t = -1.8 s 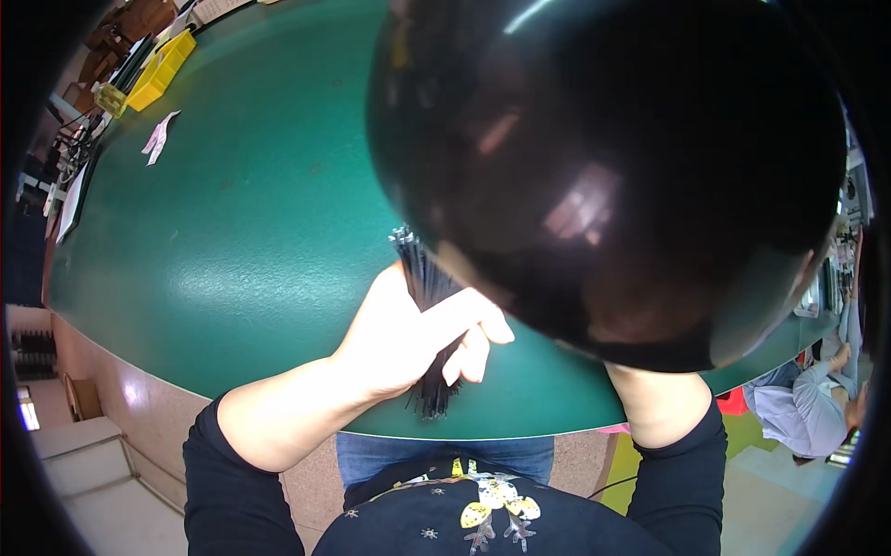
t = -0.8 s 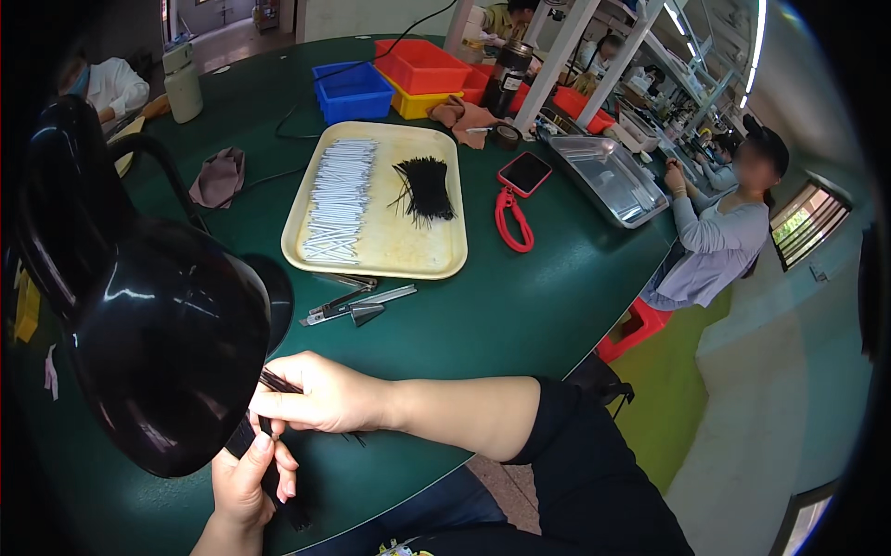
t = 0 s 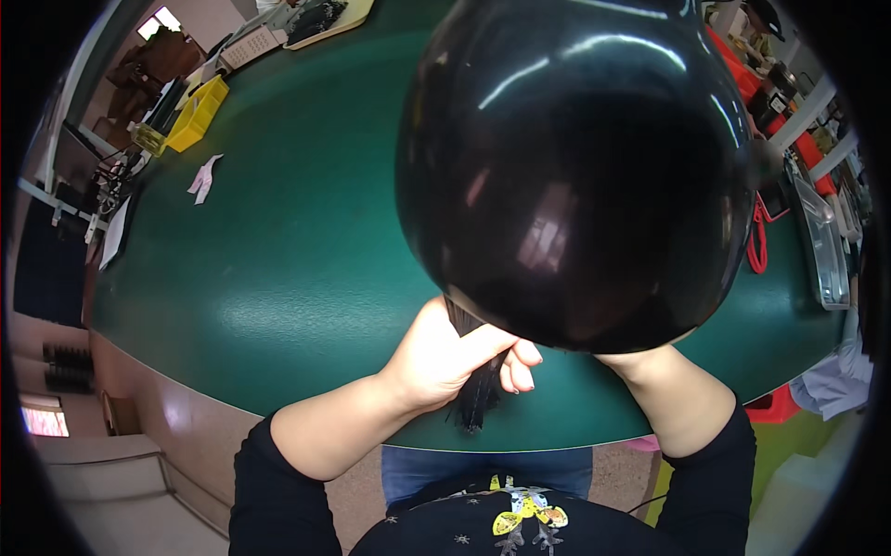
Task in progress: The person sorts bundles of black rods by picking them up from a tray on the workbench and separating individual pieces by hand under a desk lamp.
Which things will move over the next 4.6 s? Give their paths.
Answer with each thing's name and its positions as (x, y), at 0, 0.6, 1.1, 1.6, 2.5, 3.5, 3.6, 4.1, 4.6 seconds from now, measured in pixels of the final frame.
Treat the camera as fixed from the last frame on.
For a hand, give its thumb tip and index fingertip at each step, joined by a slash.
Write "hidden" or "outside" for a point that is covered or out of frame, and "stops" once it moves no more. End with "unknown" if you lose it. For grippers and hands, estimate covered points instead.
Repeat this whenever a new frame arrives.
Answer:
bundle of black rods: (476, 354) (486, 362) (491, 360) (471, 337) (476, 352) (476, 342) (479, 343) stops
left hand: (514, 327)/(531, 340) (524, 335)/(536, 357) (528, 330)/(544, 349) (507, 317)/(491, 323) (516, 329)/(525, 356) stops
right hand: (556, 282)/(551, 273) (563, 334)/(544, 265) (558, 326)/(543, 265) (578, 272)/(590, 225) (575, 293)/(570, 285) (561, 308)/(570, 287) (565, 311)/(579, 265) (566, 331)/(556, 273) (571, 370)/(554, 274)

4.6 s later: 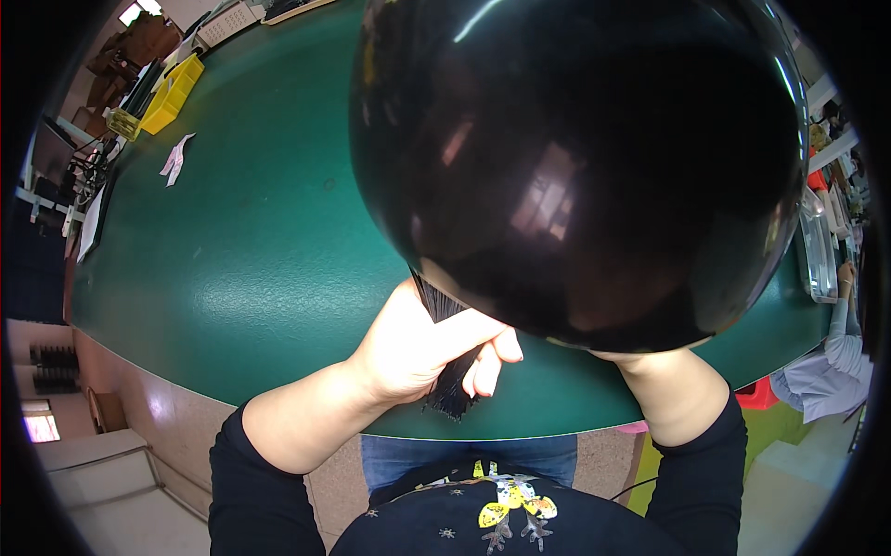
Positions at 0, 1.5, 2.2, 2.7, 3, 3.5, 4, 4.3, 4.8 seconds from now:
left hand: (497, 312)/(506, 342) (490, 304)/(505, 335) (505, 320)/(515, 355) (502, 314)/(504, 353) (498, 312)/(502, 353) (498, 309)/(508, 347) (499, 313)/(512, 351) (505, 312)/(535, 334) (498, 312)/(504, 346)
right hand: (551, 358)/(532, 252) (541, 283)/(536, 270) (556, 344)/(545, 317) (562, 306)/(557, 224) (555, 331)/(550, 260) (533, 324)/(531, 270) (526, 319)/(525, 252) (575, 286)/(558, 221) (538, 336)/(538, 241)

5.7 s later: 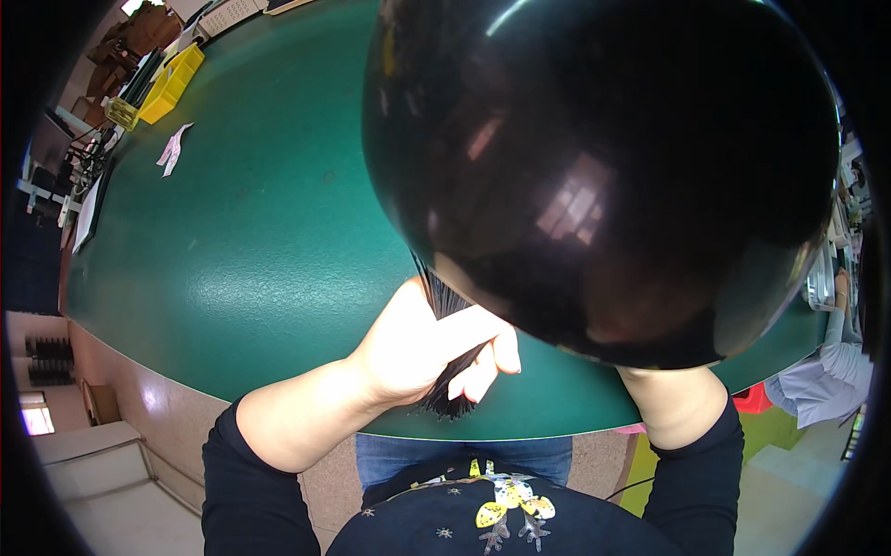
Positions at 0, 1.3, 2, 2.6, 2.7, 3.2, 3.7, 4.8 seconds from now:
left hand: (502, 313)/(505, 358) (492, 315)/(511, 339) (498, 314)/(505, 350) (507, 317)/(505, 356) (503, 313)/(503, 354) (504, 313)/(502, 350) (499, 308)/(504, 343) (498, 309)/(498, 347)
right hand: (536, 325)/(548, 239) (546, 323)/(552, 237) (532, 321)/(521, 275) (544, 316)/(547, 233) (541, 317)/(542, 237) (529, 302)/(535, 238) (535, 319)/(528, 246) (536, 326)/(535, 230)

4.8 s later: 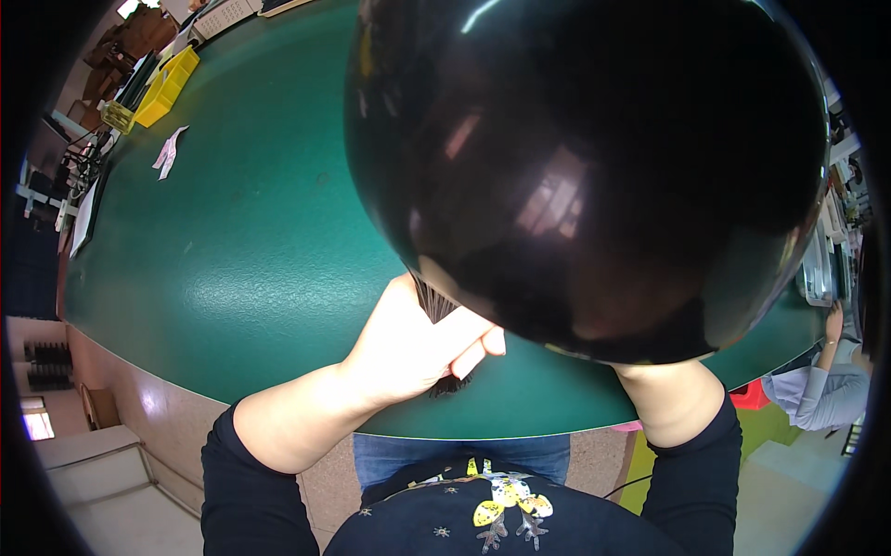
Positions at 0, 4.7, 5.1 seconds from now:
bundle of black rods: (440, 318) (449, 332) (457, 339)
left hand: (494, 311)/(494, 349) (500, 325)/(506, 357) (509, 331)/(515, 368)

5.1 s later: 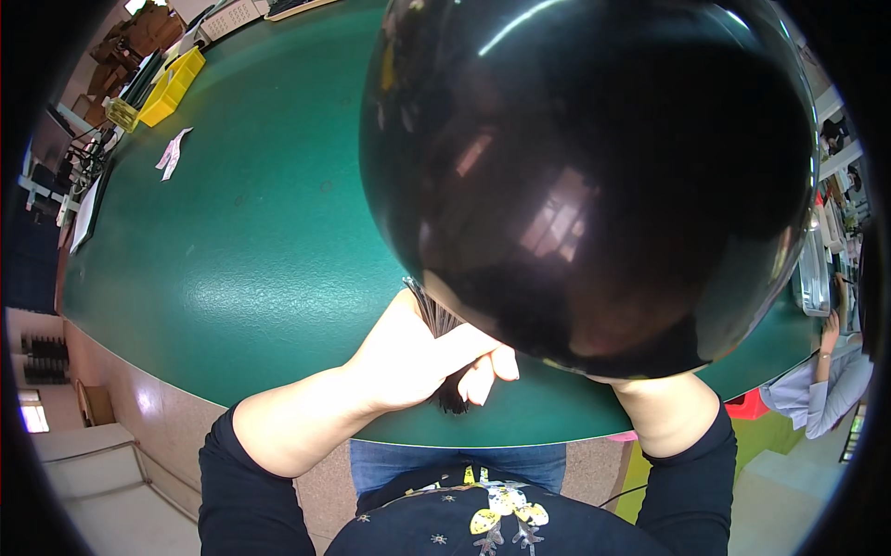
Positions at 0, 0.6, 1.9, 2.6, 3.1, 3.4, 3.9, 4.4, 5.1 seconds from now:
bundle of black rods: (445, 338) (371, 362) (394, 313) (394, 313) (392, 311) (390, 305) (416, 284) (425, 297) (422, 297)
smaller bundle of black rods: hidden (629, 243) (510, 262) (499, 269) (495, 269) (508, 269) (509, 289) (510, 309) (506, 317)
left hand: (498, 330)/(503, 368) (468, 331)/(471, 325) (439, 294)/(440, 306) (440, 295)/(441, 307) (439, 293)/(440, 306) (432, 286)/(439, 305) (470, 282)/(464, 315) (487, 312)/(501, 281) (485, 307)/(502, 291)
right hand: (528, 344)/(528, 271) (575, 226)/(574, 238) (489, 269)/(488, 280) (485, 283)/(493, 285) (482, 285)/(493, 290) (490, 273)/(489, 285) (492, 296)/(490, 335) (472, 345)/(479, 367) (469, 357)/(474, 372)

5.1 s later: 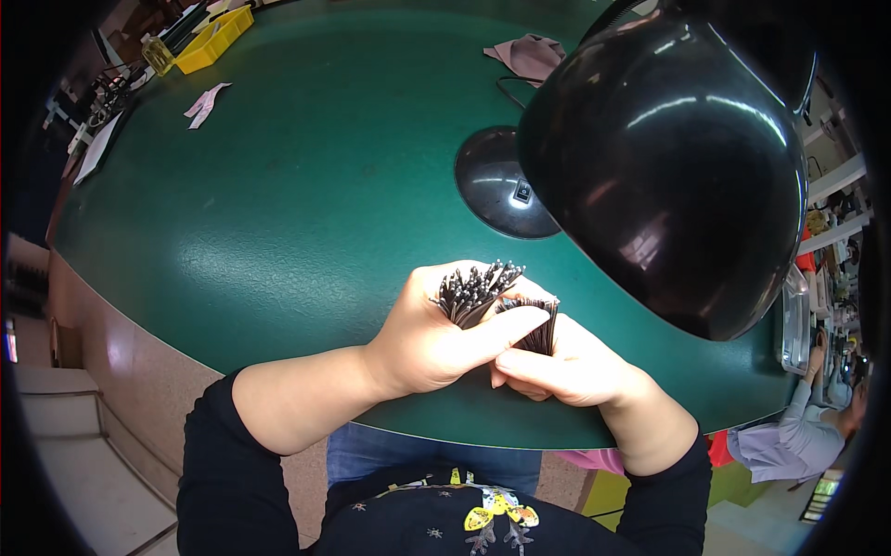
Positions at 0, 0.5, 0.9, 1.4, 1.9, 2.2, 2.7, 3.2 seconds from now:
bundle of black rods: (471, 300) (472, 299) (455, 285) (434, 269) (439, 344) (452, 332) (471, 295) (475, 336)
smaller bundle of black rods: (535, 331) (538, 326) (624, 269) (679, 226) (708, 202) (692, 210) hidden hidden

